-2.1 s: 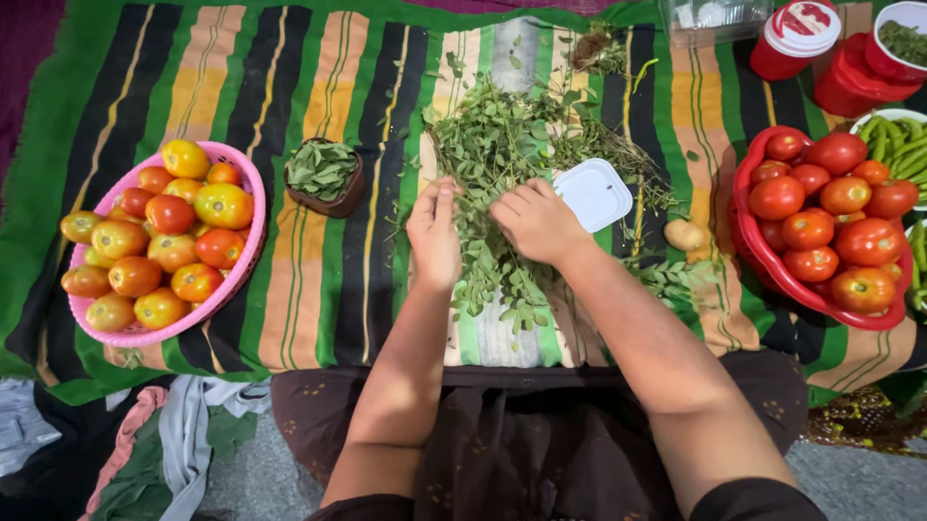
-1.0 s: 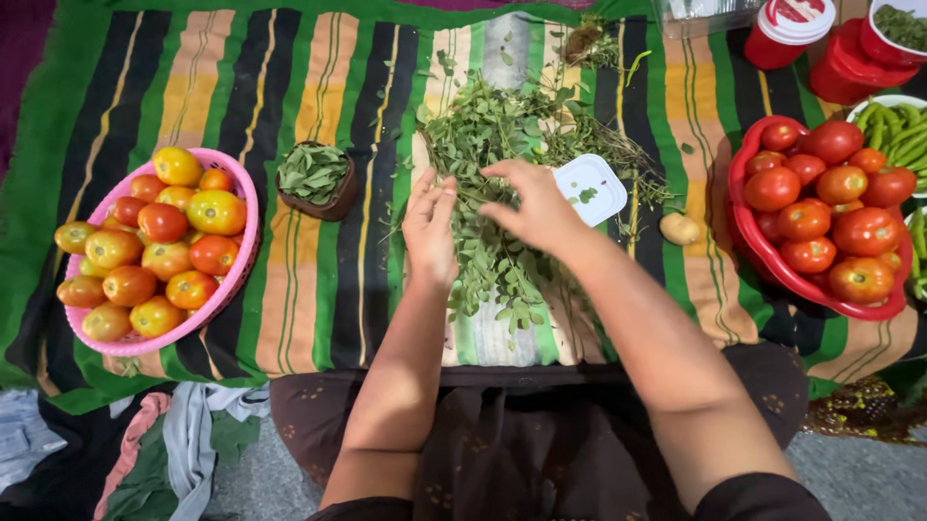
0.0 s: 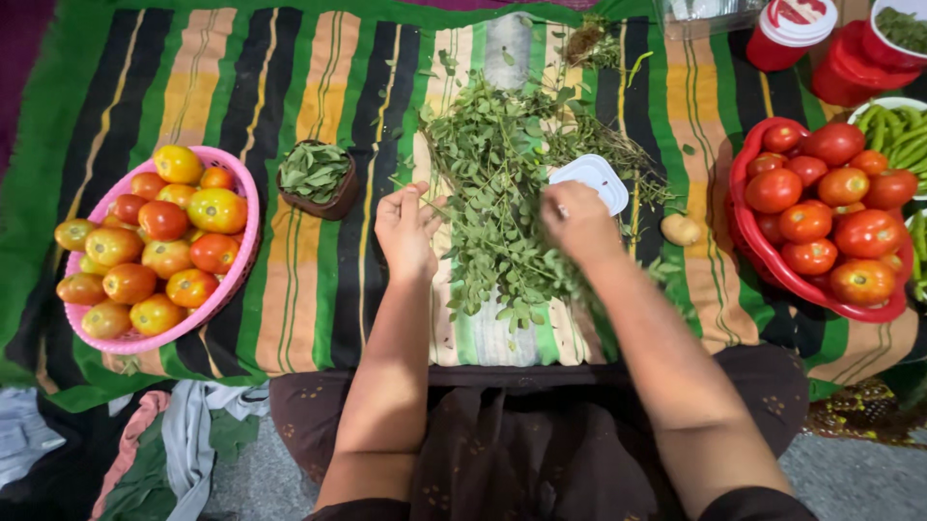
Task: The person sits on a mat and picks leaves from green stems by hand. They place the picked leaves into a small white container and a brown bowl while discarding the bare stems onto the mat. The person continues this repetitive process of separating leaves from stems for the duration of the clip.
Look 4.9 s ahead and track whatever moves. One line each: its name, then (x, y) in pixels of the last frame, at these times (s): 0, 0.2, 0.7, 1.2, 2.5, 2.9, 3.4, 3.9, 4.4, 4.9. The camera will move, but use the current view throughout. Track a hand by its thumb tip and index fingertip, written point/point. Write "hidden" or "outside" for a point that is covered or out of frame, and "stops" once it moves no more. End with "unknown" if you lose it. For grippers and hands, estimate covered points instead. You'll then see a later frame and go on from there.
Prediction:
small white square container: (591, 184) (591, 184) (591, 184) (591, 184) (592, 175) (637, 208) stops
long green leafy stem: (529, 246) (521, 235) (554, 251) (604, 258) (482, 237) (495, 222) (539, 218) (556, 239) (532, 238) (476, 207)
left hand: (410, 191)/(411, 192) (423, 188)/(423, 192) (471, 208)/(466, 216) (543, 263)/(550, 253) (373, 234)/(385, 229) (394, 239)/(398, 232) (478, 246)/(482, 239) (539, 264)/(538, 240) (497, 249)/(507, 235) (425, 244)/(432, 225)
right hand: (546, 204)/(546, 193) (610, 173)/(606, 164) (543, 297)/(562, 237) (562, 277)/(561, 259) (619, 210)/(604, 200) (676, 236)/(666, 208) (590, 234)/(610, 218) (600, 239)/(590, 224) (625, 221)/(616, 218) (647, 208)/(641, 197)

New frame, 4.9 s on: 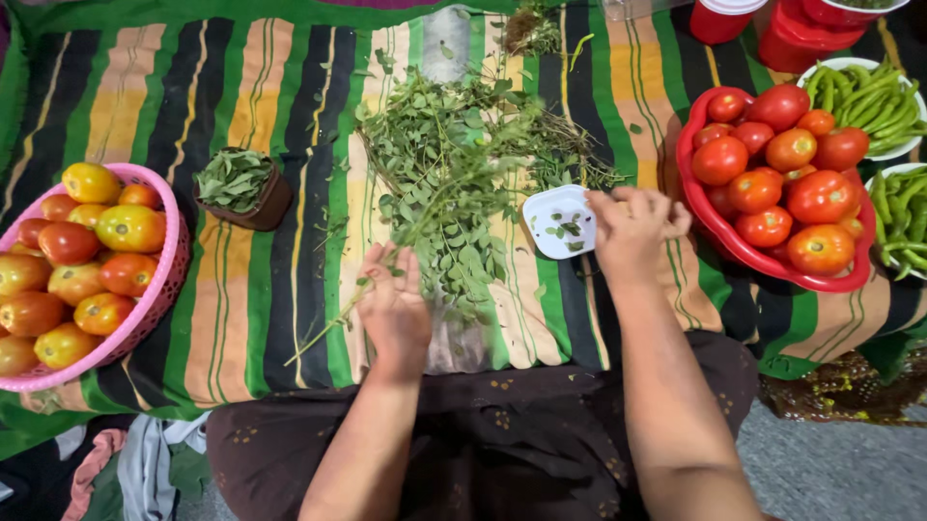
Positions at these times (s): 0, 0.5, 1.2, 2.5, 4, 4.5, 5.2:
long green leafy stem: (420, 224) (466, 244) (483, 247) (501, 236) (506, 190) (517, 225) (424, 167)
left hand: (367, 267)/(377, 246) (423, 271)/(439, 256) (433, 265)/(448, 256) (454, 263)/(466, 251) (457, 236)/(463, 218) (494, 267)/(525, 239) (368, 221)/(373, 208)
right hand: (599, 212)/(591, 201) (533, 235)/(545, 209) (556, 221)/(553, 220) (522, 234)/(522, 232) (570, 226)/(585, 209) (519, 248)/(518, 237) (593, 207)/(590, 201)

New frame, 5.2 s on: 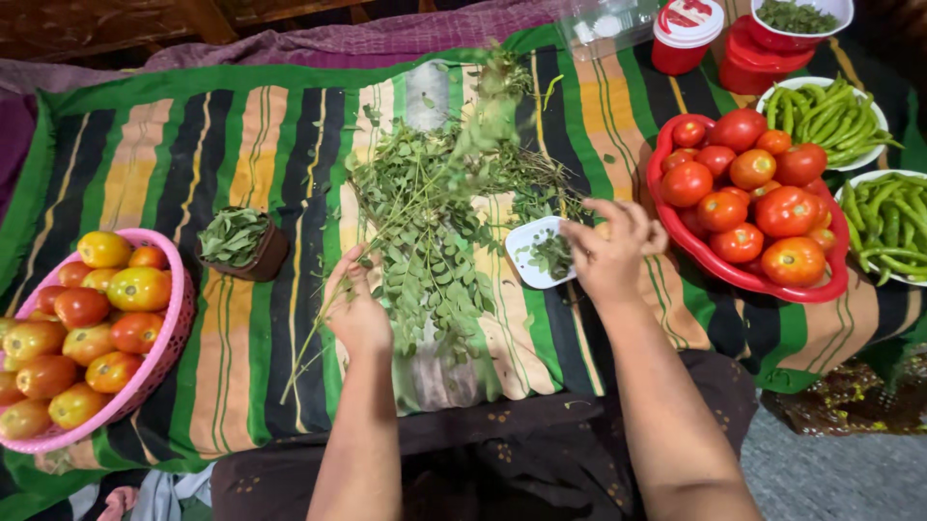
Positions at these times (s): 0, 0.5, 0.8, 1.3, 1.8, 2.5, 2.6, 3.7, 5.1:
long green leafy stem: (406, 210) (467, 248) (479, 262) (423, 260) (414, 253) (384, 256) (376, 259) (439, 268) (437, 269)
left hand: (356, 264)/(360, 251) (423, 281)/(427, 269) (439, 282)/(443, 271) (360, 277)/(365, 267) (373, 281)/(377, 270) (341, 278)/(349, 271) (343, 278)/(350, 272) (396, 278)/(402, 271) (386, 275)/(394, 272)
right hand: (568, 235)/(564, 230) (512, 244)/(520, 231) (519, 246)/(513, 243) (558, 229)/(552, 231) (537, 236)/(550, 231) (595, 220)/(586, 214) (576, 226)/(575, 213) (541, 240)/(536, 238) (543, 229)/(549, 226)

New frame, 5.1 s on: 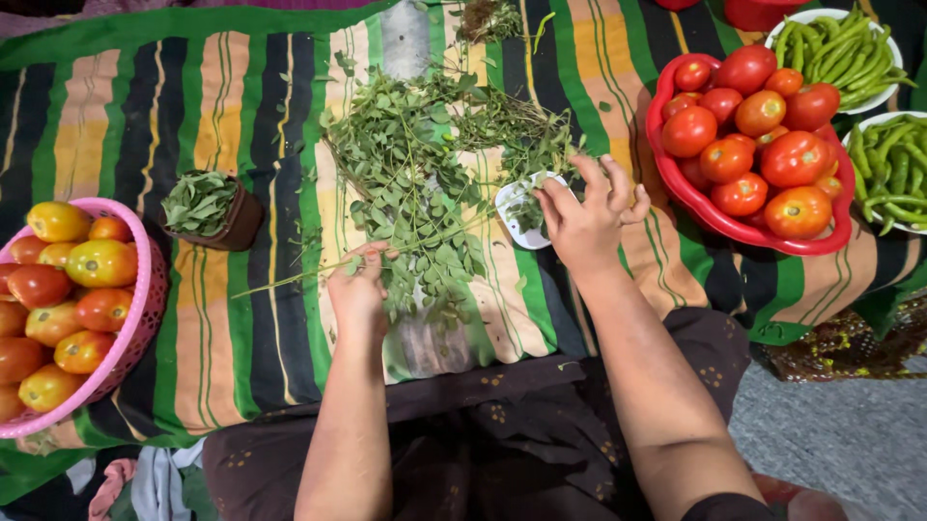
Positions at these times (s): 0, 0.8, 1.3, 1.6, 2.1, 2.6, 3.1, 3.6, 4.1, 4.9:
long green leafy stem: (427, 239) (427, 243) (417, 238) (348, 243) (392, 244) (402, 253) (393, 250) (315, 248) (367, 253) (384, 258)
left hand: (373, 247)/(382, 243) (374, 251)/(381, 246) (353, 248)/(361, 243) (293, 265)/(302, 260) (328, 258)/(334, 255) (372, 262)/(380, 258) (367, 258)/(373, 253) (277, 266)/(289, 261) (327, 260)/(334, 258) (359, 262)/(366, 258)
right hand: (540, 192)/(546, 188) (535, 190)/(547, 186) (545, 191)/(547, 194) (593, 177)/(594, 181) (570, 187)/(581, 187) (530, 216)/(519, 212) (529, 222)/(526, 221) (579, 188)/(577, 186) (530, 206)/(559, 194) (526, 211)/(519, 206)

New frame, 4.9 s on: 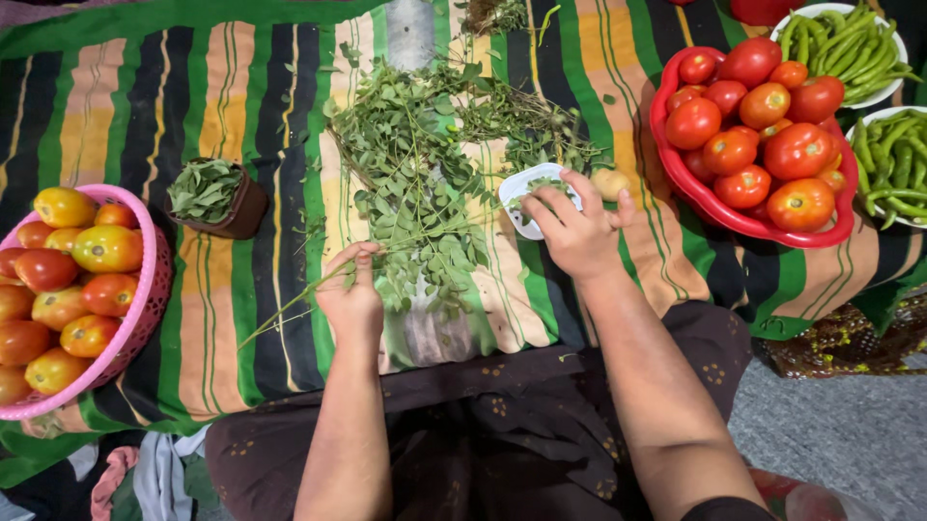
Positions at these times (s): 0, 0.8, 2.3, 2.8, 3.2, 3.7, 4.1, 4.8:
long green leafy stem: (391, 247) (318, 246) (354, 242) (254, 242) (364, 214) (518, 209) (541, 171) (548, 140)
left hand: (366, 251)/(373, 247) (287, 253)/(295, 250) (324, 240)/(332, 238) (218, 270)/(222, 258) (356, 211)/(363, 205) (481, 187)/(492, 151) (485, 187)/(456, 140) (548, 205)/(555, 205)
right hand: (535, 202)/(528, 197) (633, 174)/(626, 176) (592, 187)/(578, 191) (661, 178)/(652, 180) (562, 194)/(568, 160) (564, 218)/(539, 202) (565, 218)/(560, 210) (550, 222)/(554, 215)

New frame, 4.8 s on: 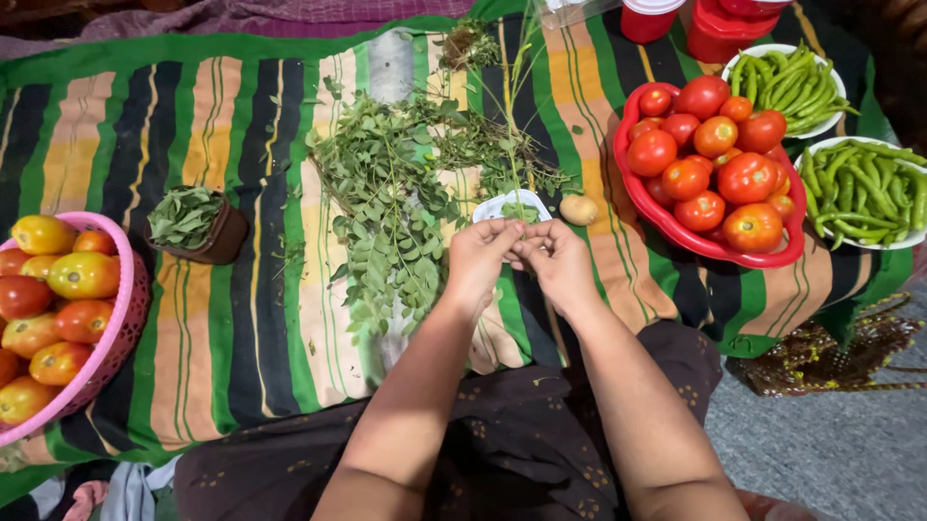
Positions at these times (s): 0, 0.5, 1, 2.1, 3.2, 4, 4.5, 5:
long green leafy stem: (514, 166) (534, 158) (521, 156) (536, 160) hidden hidden hidden hidden
leafy green sprig: hidden hidden hidden hidden hidden (382, 239) (395, 250) (416, 212)
left hand: (517, 225)/(523, 226) (496, 206)/(488, 206) (531, 173)/(511, 163) (512, 208)/(507, 187) (505, 218)/(488, 223) (495, 219)/(495, 206) (397, 234)/(374, 223) (396, 237)/(396, 232)
right hand: (519, 242)/(522, 235) (533, 236)/(538, 231) (534, 242)/(540, 238) (549, 236)/(549, 234) (735, 195)/(747, 200) (742, 215)/(815, 214) (621, 218)/(652, 196) (549, 233)/(556, 219)

